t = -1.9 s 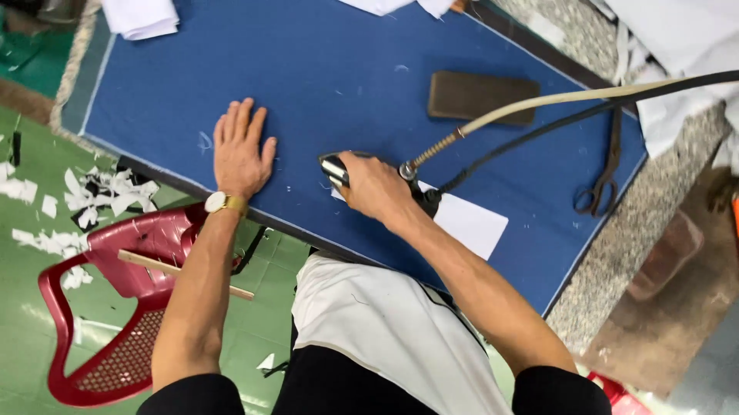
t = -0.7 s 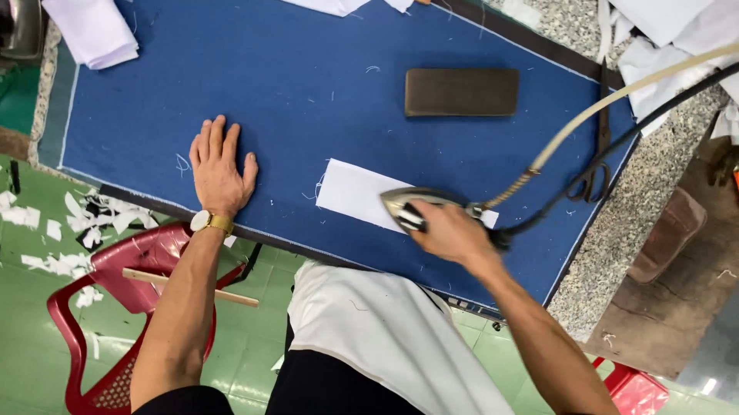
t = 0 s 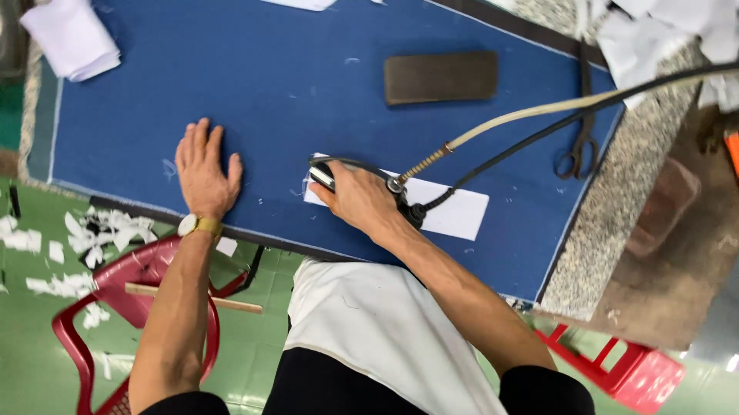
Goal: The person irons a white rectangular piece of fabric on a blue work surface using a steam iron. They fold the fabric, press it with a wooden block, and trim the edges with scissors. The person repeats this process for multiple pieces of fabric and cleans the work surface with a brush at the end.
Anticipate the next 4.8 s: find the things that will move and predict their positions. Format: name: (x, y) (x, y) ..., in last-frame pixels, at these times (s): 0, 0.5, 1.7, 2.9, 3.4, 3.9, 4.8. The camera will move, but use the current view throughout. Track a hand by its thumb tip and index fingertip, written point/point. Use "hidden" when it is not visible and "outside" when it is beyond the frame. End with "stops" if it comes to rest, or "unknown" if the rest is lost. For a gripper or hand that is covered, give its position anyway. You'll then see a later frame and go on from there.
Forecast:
steam iron: (360, 188) (488, 215) (682, 213) (705, 215) stops
dark wooden block: (440, 77) (440, 77) (440, 77) (325, 177) (445, 197) (469, 91) (469, 91)
white fabric strip: (421, 203) (421, 203) (421, 203) (421, 203) (421, 203) (421, 203) (434, 151)
left hand: (237, 151)/(221, 127) (339, 171)/(326, 145) (443, 145)/(423, 105) (341, 205)/(358, 174) (448, 222)/(476, 200) (412, 142)/(420, 126) (323, 144)/(328, 145)
right hand: (316, 185)/(330, 167) (497, 185)/(506, 182) (725, 171)/(721, 209) (503, 208)/(506, 199) (542, 230)/(545, 219) (505, 224)/(502, 215) (521, 184)/(518, 180)

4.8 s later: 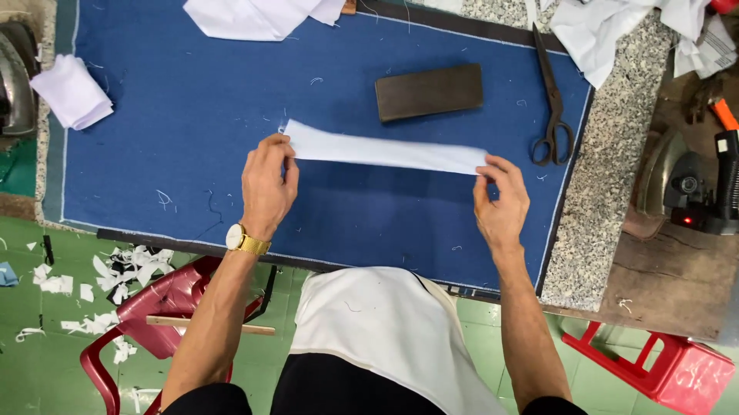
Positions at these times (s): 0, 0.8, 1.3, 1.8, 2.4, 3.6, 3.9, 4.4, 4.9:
large black scissors: (553, 107) (553, 107) (553, 107) (553, 107) (553, 107) (553, 107) (552, 106) (563, 144) (494, 245)
white fabric strip: (387, 151) (370, 195) (398, 194) (420, 196) (413, 199) (326, 173) (327, 171) (373, 169) (398, 174)
left hand: (287, 159)/(291, 158) (296, 202)/(290, 207) (369, 199)/(362, 196) (414, 209)/(401, 203) (380, 200)/(372, 206) (348, 198)/(344, 192) (347, 195)/(345, 194) (413, 186)/(412, 181) (421, 204)/(423, 181)
right hand: (482, 173)/(477, 169) (471, 223)/(467, 212) (478, 227)/(474, 217) (476, 228)/(472, 222) (481, 213)/(479, 201) (551, 151)/(553, 143) (543, 150)/(549, 139) (546, 175)/(564, 156) (508, 276)/(483, 265)

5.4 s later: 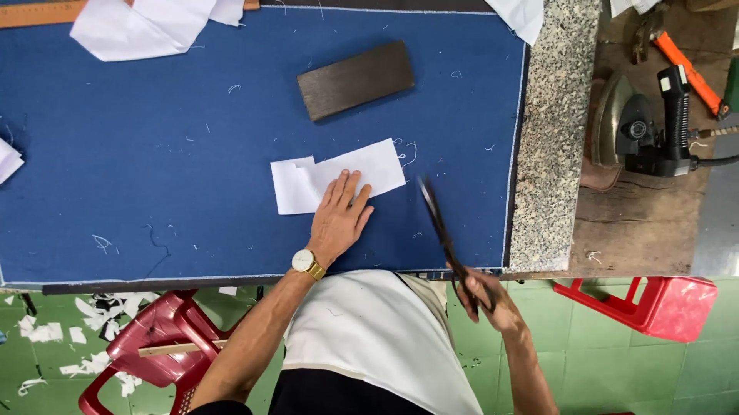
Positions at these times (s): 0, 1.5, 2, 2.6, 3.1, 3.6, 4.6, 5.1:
large black scissors: (450, 254) (422, 237) (417, 215) (473, 220) (523, 222) (468, 143) (460, 120) (448, 131)
white fabric strip: (338, 174) (339, 173) (339, 173) (338, 174) (343, 179) (337, 181) (287, 187) (285, 185)
left hand: (374, 206)/(371, 185) (374, 207)/(373, 190) (374, 207)/(373, 190) (389, 207)/(383, 183) (486, 259)/(490, 252) (293, 195)/(263, 200) (228, 200)/(230, 205) (266, 210)/(255, 209)
right hand: (466, 274)/(446, 280) (417, 258)/(420, 248) (409, 239)/(413, 229) (459, 249)/(462, 237) (497, 249)/(500, 239) (454, 175)/(475, 161) (457, 164)/(474, 131) (341, 183)/(344, 158)

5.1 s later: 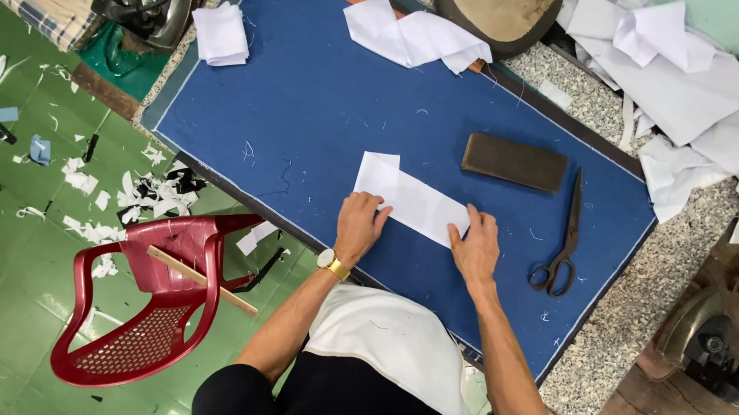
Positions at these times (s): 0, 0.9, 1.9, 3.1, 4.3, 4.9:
large black scissors: (567, 244) (567, 244) (567, 244) (572, 231) (596, 228) (606, 229)
white fabric strip: (412, 199) (349, 164) (366, 174) (222, 35) stops
white fabric strip: (413, 38) (413, 38) (413, 38) (413, 38) (416, 52) (429, 76)
left hand: (389, 208)/(381, 202) (283, 171)/(291, 168) (335, 179)/(321, 180) (303, 39)/(293, 24) (357, 33)/(351, 43) (401, 51)/(390, 57)
right hand: (456, 226)/(469, 210) (345, 157)/(349, 151) (408, 190)/(418, 176) (558, 256)/(566, 252) (564, 245)/(593, 242) (551, 248)/(570, 242)

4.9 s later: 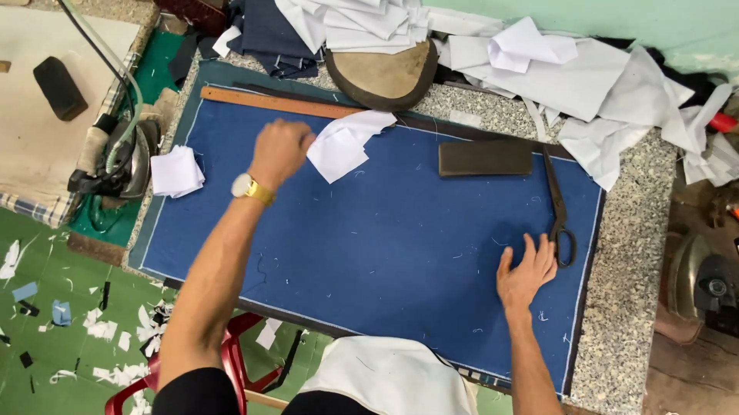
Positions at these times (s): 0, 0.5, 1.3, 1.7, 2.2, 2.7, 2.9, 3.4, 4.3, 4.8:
white fabric strip: (342, 146) (350, 148) (279, 97) (403, 219) (403, 244) (397, 256) (399, 264) (397, 263) stops
left hand: (311, 137)/(304, 144) (335, 147)/(328, 143) (262, 98)/(272, 85) (370, 224)/(383, 211) (336, 244)/(342, 248) (321, 249)/(326, 254) (315, 257)/(311, 256) (367, 256)/(360, 231) (372, 262)/(362, 231) (466, 274)/(459, 241)
right hand: (511, 248)/(527, 237) (509, 286)/(515, 277) (431, 257)/(412, 254) (467, 238)/(444, 239) (484, 264)/(483, 262) (472, 280)/(480, 272) (474, 288)/(488, 278) (404, 267)/(415, 243) (615, 281)/(647, 266) outside

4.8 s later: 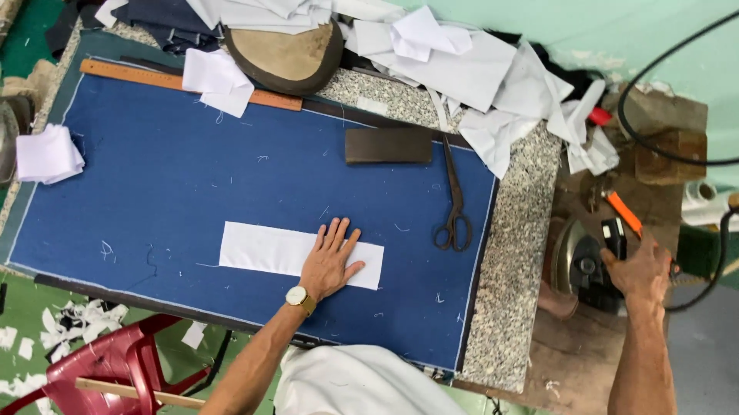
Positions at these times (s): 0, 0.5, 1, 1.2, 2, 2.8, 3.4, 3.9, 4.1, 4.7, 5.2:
steam iron: (592, 265) (593, 272) (529, 330) (452, 316) (316, 257) (295, 262) (391, 277) (268, 256) (228, 243) (290, 252) (390, 276)
left hand: (364, 262)/(358, 230) (363, 262)/(359, 229) (360, 264)/(355, 231) (319, 256)/(309, 226) (248, 244)/(248, 217) (232, 247)/(215, 222) (256, 254)/(260, 225) (155, 230)/(147, 214) (143, 228)/(146, 216) (170, 233)/(156, 215) (256, 252)/(244, 223)
right hand: (604, 252)/(647, 230) (596, 253)/(605, 256) (524, 300)/(539, 299) (427, 291)/(450, 283) (250, 260)/(275, 254) (232, 265)/(258, 258) (342, 286)/(363, 279) (194, 270)/(222, 259) (145, 256)/(176, 245) (229, 246)/(258, 243) (357, 254)/(376, 258)

